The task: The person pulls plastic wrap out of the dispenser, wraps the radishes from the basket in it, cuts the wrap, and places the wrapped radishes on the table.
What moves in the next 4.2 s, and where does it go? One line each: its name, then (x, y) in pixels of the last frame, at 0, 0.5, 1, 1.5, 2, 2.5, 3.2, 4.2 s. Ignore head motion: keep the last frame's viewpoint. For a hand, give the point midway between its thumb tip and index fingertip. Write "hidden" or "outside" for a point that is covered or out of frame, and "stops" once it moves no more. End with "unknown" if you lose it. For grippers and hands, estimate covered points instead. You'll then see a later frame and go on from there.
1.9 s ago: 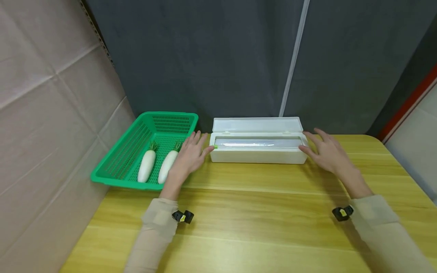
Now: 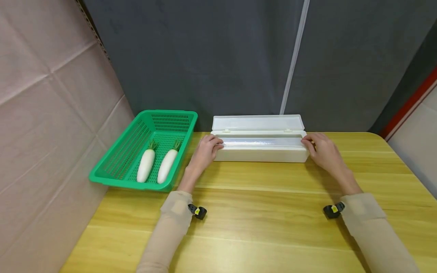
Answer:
clear plastic wrap: (261, 143) (261, 142) (261, 142) (261, 140) (261, 139) (261, 138) (261, 134) (262, 128)
left hand: (223, 145) (222, 141) (223, 143) (222, 137) (222, 136) (221, 132) (219, 123) (216, 108)
right hand: (305, 142) (306, 139) (306, 137) (303, 134) (303, 135) (304, 132) (308, 125) (316, 106)

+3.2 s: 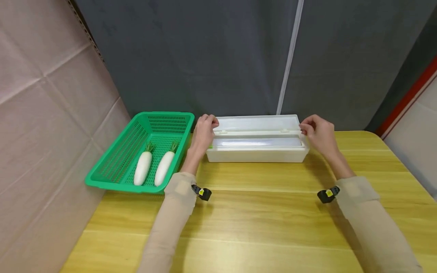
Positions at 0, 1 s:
left hand: (216, 124) (213, 109)
right hand: (304, 124) (312, 106)

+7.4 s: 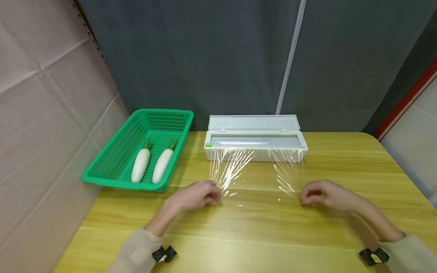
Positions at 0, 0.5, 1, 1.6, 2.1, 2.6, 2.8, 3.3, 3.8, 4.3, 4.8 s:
left hand: (217, 205) (217, 205) (216, 205) (218, 203) (217, 203) (214, 198) (213, 195) (206, 179) (192, 168) (176, 161) (162, 155)

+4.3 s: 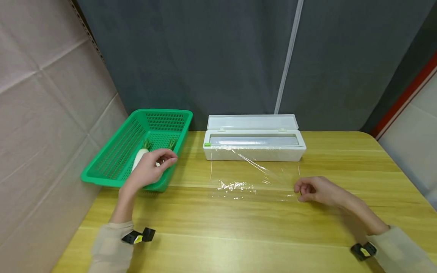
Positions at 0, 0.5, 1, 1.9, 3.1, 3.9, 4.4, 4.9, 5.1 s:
white radish with green top: (139, 159) (139, 159) (139, 159) (139, 159) (139, 163) (141, 154) (144, 147) (155, 143) (161, 141)
left hand: (175, 161) (161, 154) (148, 152) (140, 150) (136, 167) (139, 155) (143, 148) (154, 143) (160, 143)

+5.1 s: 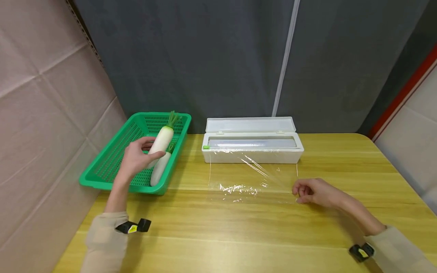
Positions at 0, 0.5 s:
white radish with green top: (160, 144) (180, 146)
left hand: (159, 146) (176, 149)

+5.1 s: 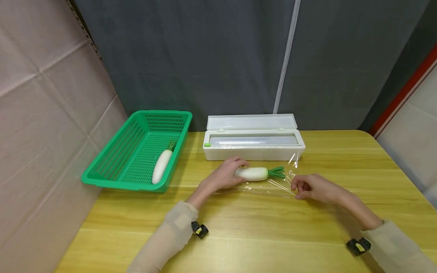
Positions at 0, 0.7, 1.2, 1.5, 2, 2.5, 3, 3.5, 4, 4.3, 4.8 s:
clear plastic wrap: (257, 182) (256, 181) (256, 182) (256, 181) (256, 182) (256, 179) (255, 176) (255, 170) (256, 167) (255, 165) (255, 163)
left hand: (248, 174) (231, 171) (221, 179) (217, 187) (214, 195) (213, 193) (211, 191) (211, 183) (212, 174) (212, 171) (214, 167)
right hand: (295, 195) (295, 195) (297, 197) (298, 199) (299, 200) (300, 199) (301, 197) (304, 185) (303, 177) (301, 173) (301, 167)

